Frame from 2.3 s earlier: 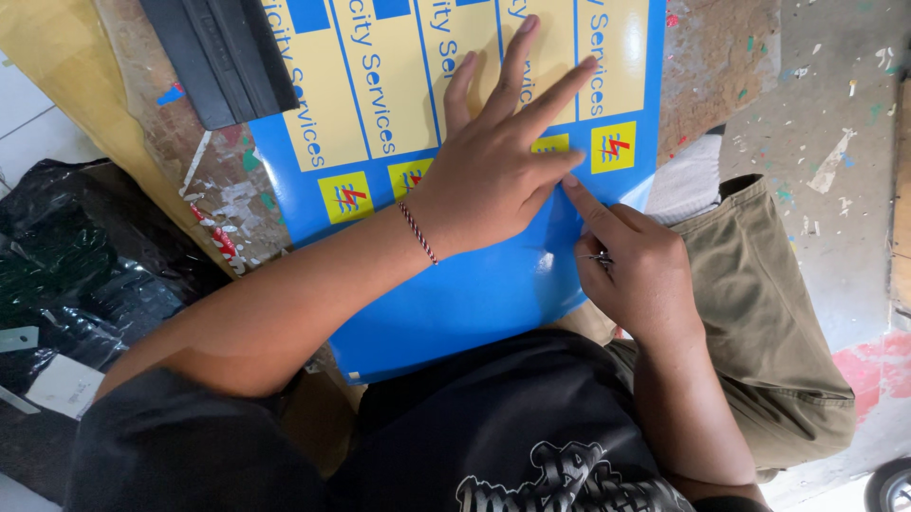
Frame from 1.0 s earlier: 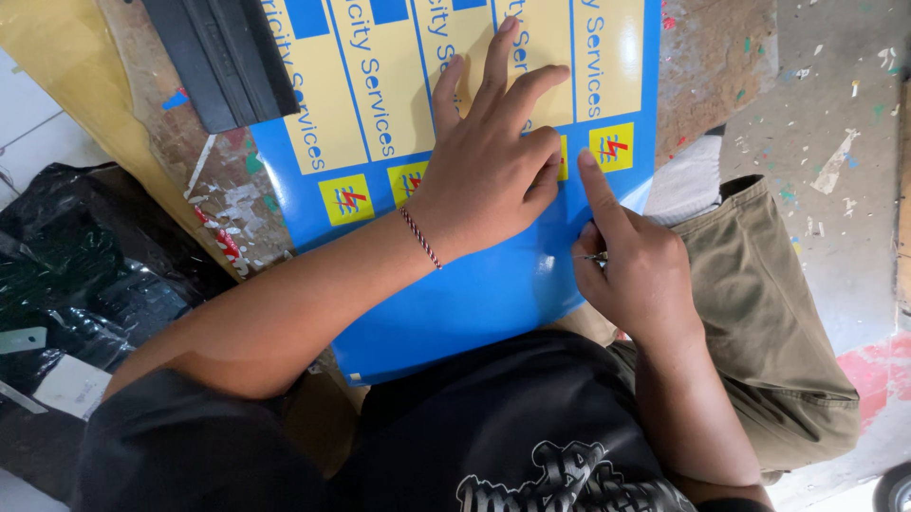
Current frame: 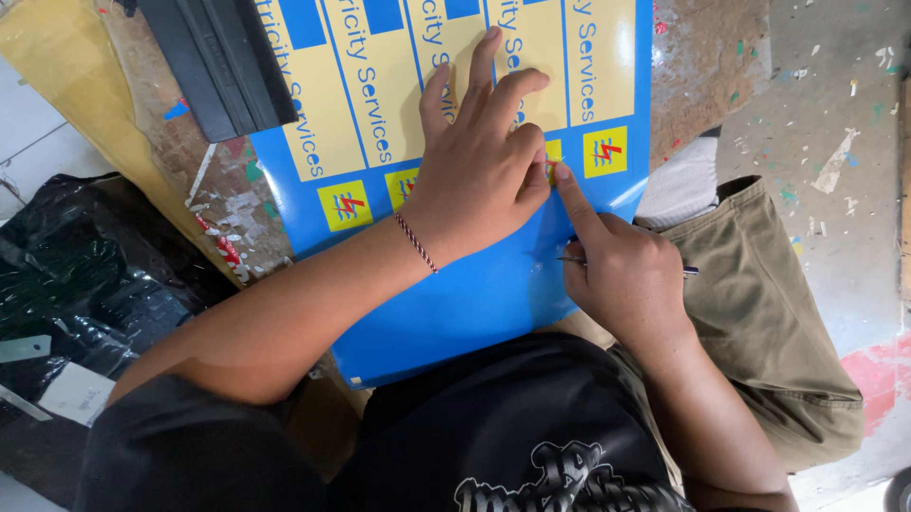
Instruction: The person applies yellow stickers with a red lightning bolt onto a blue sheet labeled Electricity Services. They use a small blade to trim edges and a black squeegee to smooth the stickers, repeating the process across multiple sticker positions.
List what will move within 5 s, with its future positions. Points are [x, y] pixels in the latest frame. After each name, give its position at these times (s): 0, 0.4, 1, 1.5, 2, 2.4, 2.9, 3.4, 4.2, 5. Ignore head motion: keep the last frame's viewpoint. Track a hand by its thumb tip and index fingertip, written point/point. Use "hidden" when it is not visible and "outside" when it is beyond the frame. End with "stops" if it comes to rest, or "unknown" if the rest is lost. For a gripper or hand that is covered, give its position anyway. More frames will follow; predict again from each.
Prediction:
small craft knife: [629, 265] [630, 267] [629, 267] [629, 268] [620, 277] [618, 281] [620, 278] [620, 277] [620, 276] [622, 267]
left hand: [537, 165]/[516, 172] [531, 166]/[513, 174] [523, 160]/[506, 162] [520, 155]/[505, 157] [527, 171]/[508, 171] [533, 160]/[505, 164] [519, 145]/[501, 153] [515, 138]/[499, 145] [508, 130]/[499, 128] [500, 127]/[495, 120]
right hand: [578, 246]/[558, 168] [576, 254]/[558, 171] [576, 253]/[556, 170] [578, 250]/[560, 171] [568, 270]/[550, 178] [564, 264]/[537, 186] [564, 260]/[534, 185] [563, 260]/[532, 183] [561, 263]/[534, 184] [568, 265]/[562, 154]

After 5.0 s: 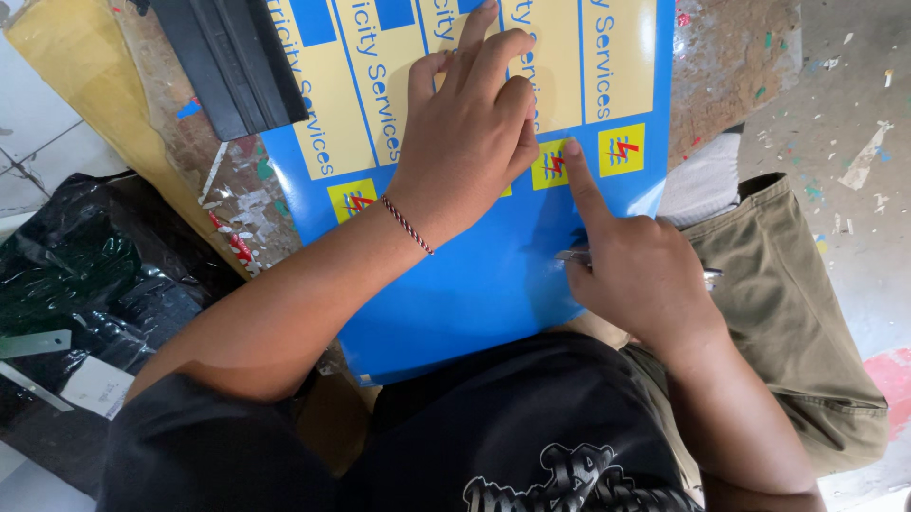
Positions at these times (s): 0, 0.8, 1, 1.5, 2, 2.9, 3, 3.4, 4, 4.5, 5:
small craft knife: [636, 265] [634, 263] [636, 262] [635, 255] [632, 251] [652, 235] [701, 234] [673, 234] [668, 237] [672, 240] [676, 268]
small piece of clear transfer film: [552, 146] [552, 134] [553, 123] [541, 110] [542, 83] [554, 87] [566, 105] [612, 169] [605, 183] [611, 201] [614, 239]
left hand: [512, 122]/[507, 114] [515, 116]/[509, 102] [523, 111]/[512, 95] [513, 79]/[510, 63] [517, 72]/[498, 66] [534, 80]/[536, 70] [539, 90]/[552, 90] [578, 162]/[597, 167] [590, 176]/[591, 173] [601, 208]/[599, 186] [593, 213]/[602, 229]
right hand: [581, 261]/[576, 149] [578, 252]/[553, 153] [583, 243]/[550, 153] [570, 241]/[547, 145] [576, 245]/[545, 142] [620, 211]/[622, 145] [655, 198]/[657, 159] [639, 195]/[637, 154] [616, 204]/[618, 194] [639, 199]/[647, 191] [643, 238]/[632, 229]

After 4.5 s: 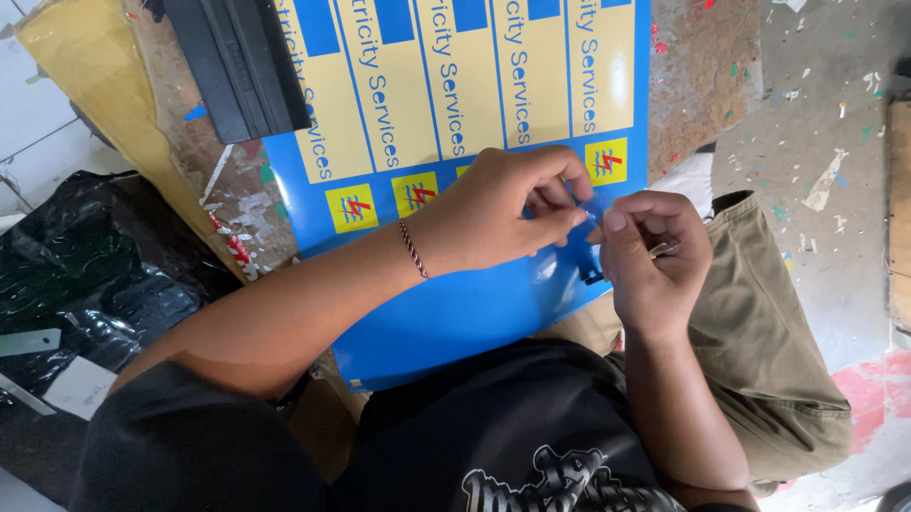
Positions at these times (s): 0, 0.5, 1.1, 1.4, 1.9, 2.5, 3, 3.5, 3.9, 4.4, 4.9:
black squeegee: [238, 64] [238, 64] [238, 64] [238, 64] [238, 64] [238, 64] [238, 64] [238, 64] [238, 64] [238, 64] [519, 96]
small craft knife: [649, 253] [653, 279] [654, 274] [660, 282] [643, 268] [861, 209] [777, 208] [767, 208] [758, 209] [751, 207] [747, 208]
small piece of clear transfer film: [592, 216] [596, 252] [597, 227] [605, 254] [586, 243] hidden hidden hidden hidden hidden hidden
left hand: [583, 221]/[581, 201] [575, 226]/[584, 241] [587, 235]/[579, 228] [592, 250]/[596, 248] [579, 258]/[584, 239] [566, 296]/[552, 289] [558, 307]/[549, 297] [556, 291]/[561, 281] [556, 298]/[556, 289] [485, 87]/outside [519, 128]/[515, 87]
right hand: [618, 215]/[625, 207] [622, 250]/[612, 243] [609, 239]/[611, 230] [623, 261]/[615, 249] [590, 256]/[596, 242] [838, 183]/[844, 162] [745, 191]/[751, 183] [733, 197]/[739, 189] [725, 197]/[733, 194] [722, 195]/[728, 200] [719, 195]/[724, 196]

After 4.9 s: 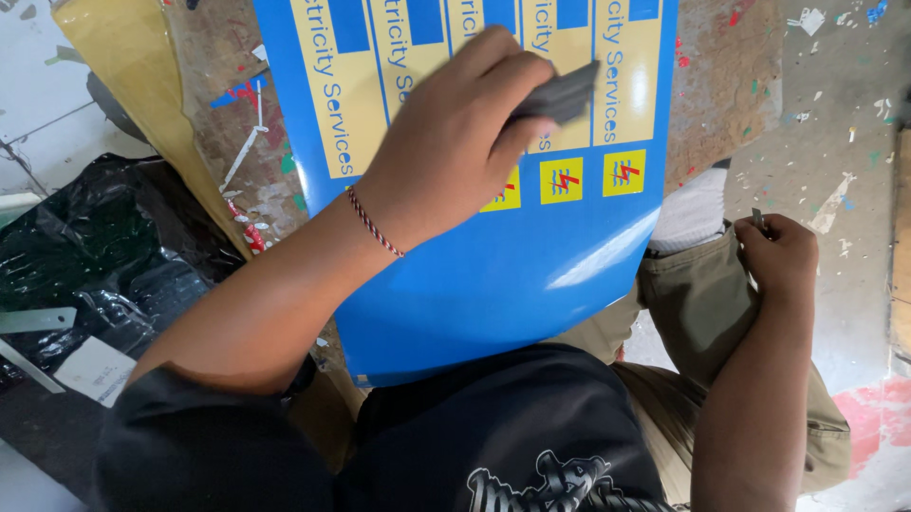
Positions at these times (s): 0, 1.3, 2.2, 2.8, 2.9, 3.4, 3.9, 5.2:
black squeegee: [548, 100] [564, 176] [650, 257] [671, 226] [666, 225] [693, 230] [659, 226] [697, 192]
small craft knife: [759, 223] [746, 221] [738, 245] [730, 267] [730, 272] [729, 295] hidden hidden
left hand: [540, 133]/[539, 92] [564, 190]/[568, 153] [582, 271]/[607, 201] [556, 234]/[578, 184] stops
right hand: [731, 209]/[735, 211] [719, 209]/[722, 203] [648, 277]/[661, 260] [666, 238]/[689, 251] [662, 237]/[687, 248] [687, 236]/[700, 260] [663, 242]/[682, 260] [692, 207]/[706, 226]

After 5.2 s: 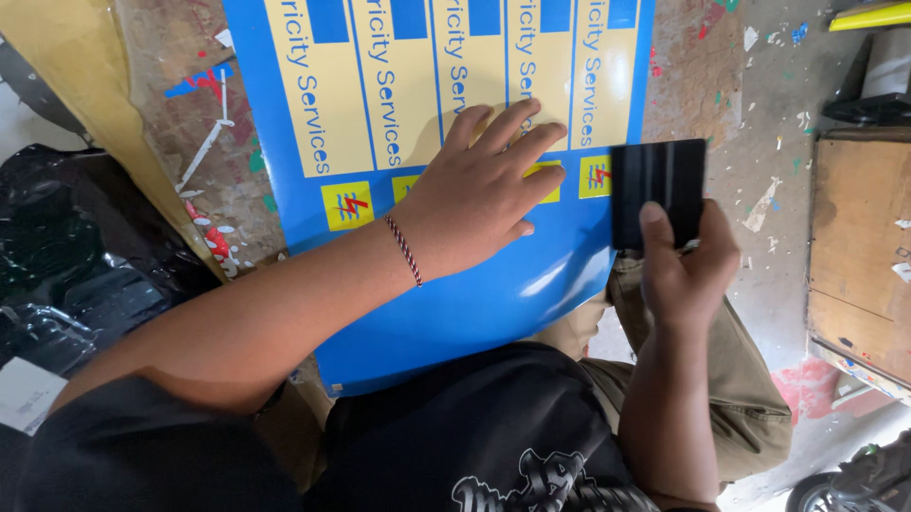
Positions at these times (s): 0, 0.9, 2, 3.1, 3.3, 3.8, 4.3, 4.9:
black squeegee: [658, 195] [659, 196] [648, 216] [590, 206] [592, 200] [643, 99] [611, 93] [611, 93]
small craft knife: hidden hidden [682, 268] [641, 262] [633, 261] [735, 171] [705, 198] [655, 246]
left hand: [525, 231]/[546, 180] [526, 227]/[567, 149] [526, 225]/[558, 159] [509, 216]/[582, 110] [512, 164]/[573, 84] [477, 123]/[467, 102] [477, 179]/[456, 138] [491, 114]/[459, 119]
right hand: [649, 208]/[661, 226] [654, 207]/[658, 220] [643, 226]/[650, 240] [590, 220]/[609, 229] [592, 214]/[608, 227] [680, 135]/[725, 96] [670, 156]/[687, 135] [616, 233]/[639, 225]

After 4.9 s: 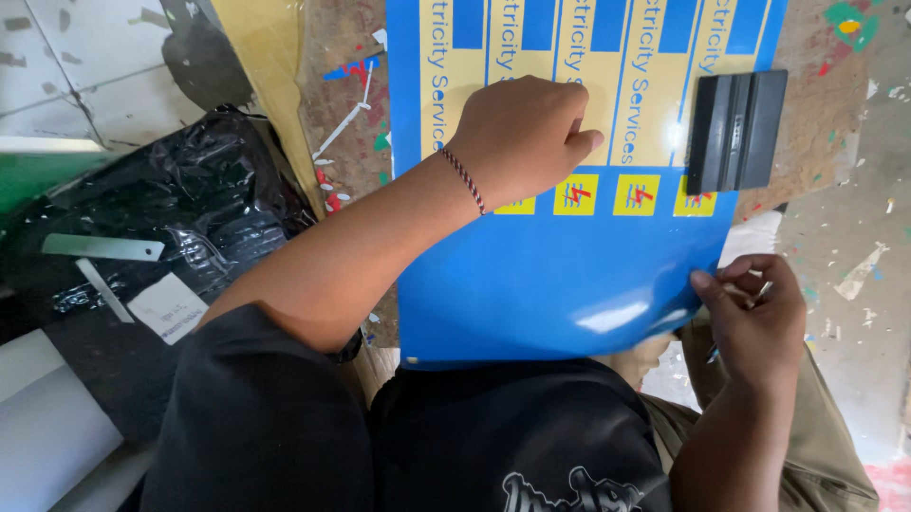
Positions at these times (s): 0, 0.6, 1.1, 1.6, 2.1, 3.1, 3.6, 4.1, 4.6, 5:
small craft knife: [743, 296] [696, 291] [639, 259] [651, 213] [654, 218] [646, 218] [623, 208] [599, 231] [618, 258] [613, 254]
left hand: [592, 139]/[560, 140] [526, 197]/[519, 166] [530, 223]/[564, 152] [532, 224]/[556, 189] [535, 227]/[560, 194] [542, 221]/[542, 205] [538, 219]/[544, 208] [532, 214]/[542, 205] [534, 215]/[548, 187] [527, 217]/[547, 200]
right hand: [700, 276]/[727, 271] [695, 274]/[685, 219] [600, 237]/[594, 196] [597, 192]/[624, 190] [582, 189]/[612, 191] [583, 197]/[612, 197] [572, 202]/[604, 191] [574, 220]/[568, 194] [567, 249]/[557, 202] [568, 250]/[557, 206]

